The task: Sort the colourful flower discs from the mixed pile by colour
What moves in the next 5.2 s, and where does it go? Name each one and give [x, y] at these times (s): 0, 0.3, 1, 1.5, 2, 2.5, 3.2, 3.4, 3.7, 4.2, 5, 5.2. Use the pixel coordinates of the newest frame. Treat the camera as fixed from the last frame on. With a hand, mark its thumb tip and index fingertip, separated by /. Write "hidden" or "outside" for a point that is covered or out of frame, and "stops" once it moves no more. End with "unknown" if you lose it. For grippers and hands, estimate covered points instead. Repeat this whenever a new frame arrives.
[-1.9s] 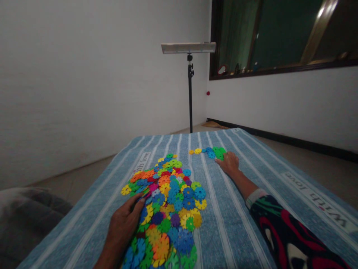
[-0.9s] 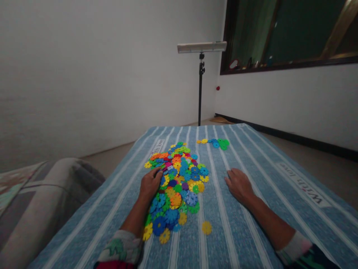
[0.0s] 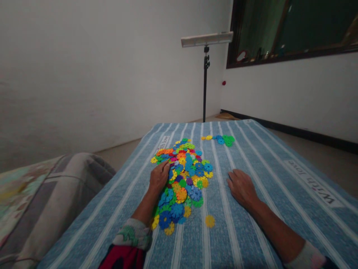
small green flower disc: [200, 184] [200, 184] [200, 184] [200, 184] [202, 185] [206, 176] [234, 140] [231, 139] [230, 139] [230, 140] stops
left hand: [168, 165]/[170, 162] [171, 166]/[173, 167] [182, 172]/[185, 173] [196, 186]/[197, 185] [199, 201]/[199, 191] [195, 188]/[197, 182] [192, 184]/[195, 178] [191, 185]/[194, 178] [192, 185]/[195, 178] [192, 184]/[195, 178] [194, 186]/[196, 182] [194, 185]/[196, 182]
right hand: [229, 179]/[229, 179] [229, 179]/[228, 177] [229, 179]/[228, 177] [206, 186]/[201, 183] [204, 187]/[201, 186] [209, 181]/[208, 182] [236, 140]/[237, 142] [234, 139]/[233, 139] [233, 140]/[233, 139] [235, 143]/[233, 140] [234, 151]/[234, 148] [219, 168]/[217, 169]

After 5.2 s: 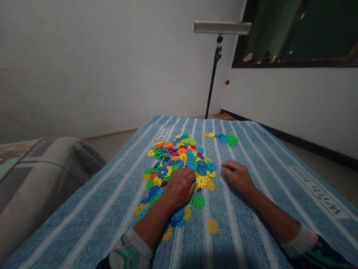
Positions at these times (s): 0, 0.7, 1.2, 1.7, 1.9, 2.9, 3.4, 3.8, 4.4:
small green flower disc: hidden hidden hidden hidden [183, 180] [183, 180] [187, 183] [187, 184] [194, 183]
left hand: [195, 184]/[196, 181] [193, 181]/[195, 181] [194, 180]/[194, 181] [181, 170]/[183, 169] [174, 167]/[175, 168] [184, 183]/[180, 181] [184, 184]/[186, 182] [185, 186]/[188, 183] [191, 180]/[191, 184]
right hand: [223, 168]/[220, 169] [198, 208]/[201, 208] [198, 207]/[201, 207] [199, 207]/[201, 209] [200, 208]/[201, 209] [200, 209]/[202, 209] [200, 207]/[201, 208] [200, 207]/[200, 207] [203, 194]/[201, 195]

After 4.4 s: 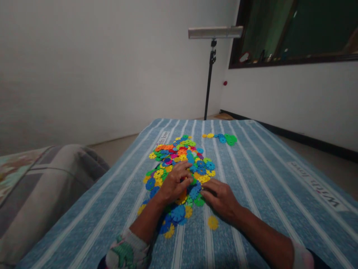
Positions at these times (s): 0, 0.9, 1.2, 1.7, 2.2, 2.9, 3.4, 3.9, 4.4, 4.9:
small green flower disc: [194, 182] [237, 140] [235, 139] [233, 139] stops
left hand: [191, 179]/[191, 183] [184, 172]/[185, 169] [184, 172]/[185, 170] [182, 172]/[183, 170] [169, 166]/[169, 164] [155, 165]/[157, 164] [153, 165]/[155, 167] [162, 166]/[165, 167] [170, 168]/[169, 165] [172, 170]/[172, 165]
right hand: [203, 192]/[201, 194] [240, 141]/[240, 145] [239, 141]/[237, 144] [237, 141]/[235, 142] [240, 146]/[239, 146] [160, 255]/[159, 245] [146, 233]/[147, 224] [170, 179]/[171, 172] [195, 173]/[194, 173] [207, 172]/[203, 171]

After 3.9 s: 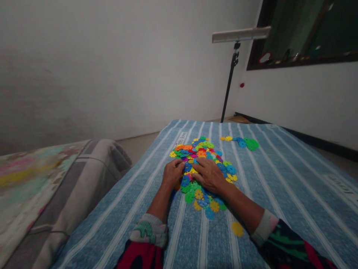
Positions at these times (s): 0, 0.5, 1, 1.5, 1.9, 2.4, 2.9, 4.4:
small green flower disc: hidden [204, 180] [204, 180] [204, 180] [203, 180] [206, 179] [248, 148] [255, 145]
left hand: [184, 163]/[186, 165] [191, 166]/[189, 162] [193, 168]/[193, 163] stops
right hand: [192, 176]/[192, 170] [216, 173]/[214, 173] [228, 173]/[224, 172] [203, 193]/[202, 187] [201, 196]/[201, 192] [209, 188]/[205, 189] [252, 148]/[251, 147] [256, 149]/[256, 145]

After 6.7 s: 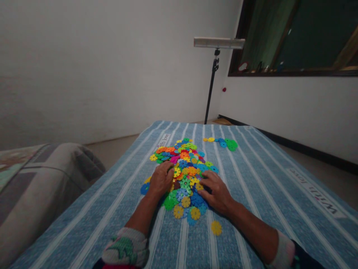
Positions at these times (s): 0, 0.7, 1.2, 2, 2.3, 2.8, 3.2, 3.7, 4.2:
small yellow flower disc: [199, 186] [199, 186] hidden hidden hidden [200, 190] [228, 170] stops
right hand: [199, 190]/[198, 186] [199, 193]/[199, 188] [189, 208]/[188, 201] [186, 209]/[186, 203] [187, 208]/[185, 202] [201, 192]/[199, 188] [227, 171]/[228, 171] [227, 171]/[226, 173] [227, 168]/[227, 171]

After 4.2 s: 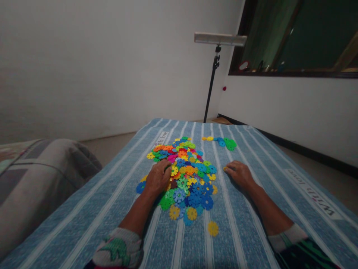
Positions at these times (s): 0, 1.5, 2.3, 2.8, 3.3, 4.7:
small yellow flower disc: [225, 169] [203, 140] stops
right hand: [226, 168]/[225, 171] [206, 141]/[205, 142] [187, 157]/[188, 160] [184, 162]/[187, 163] [185, 163]/[186, 163] [187, 159]/[188, 162]

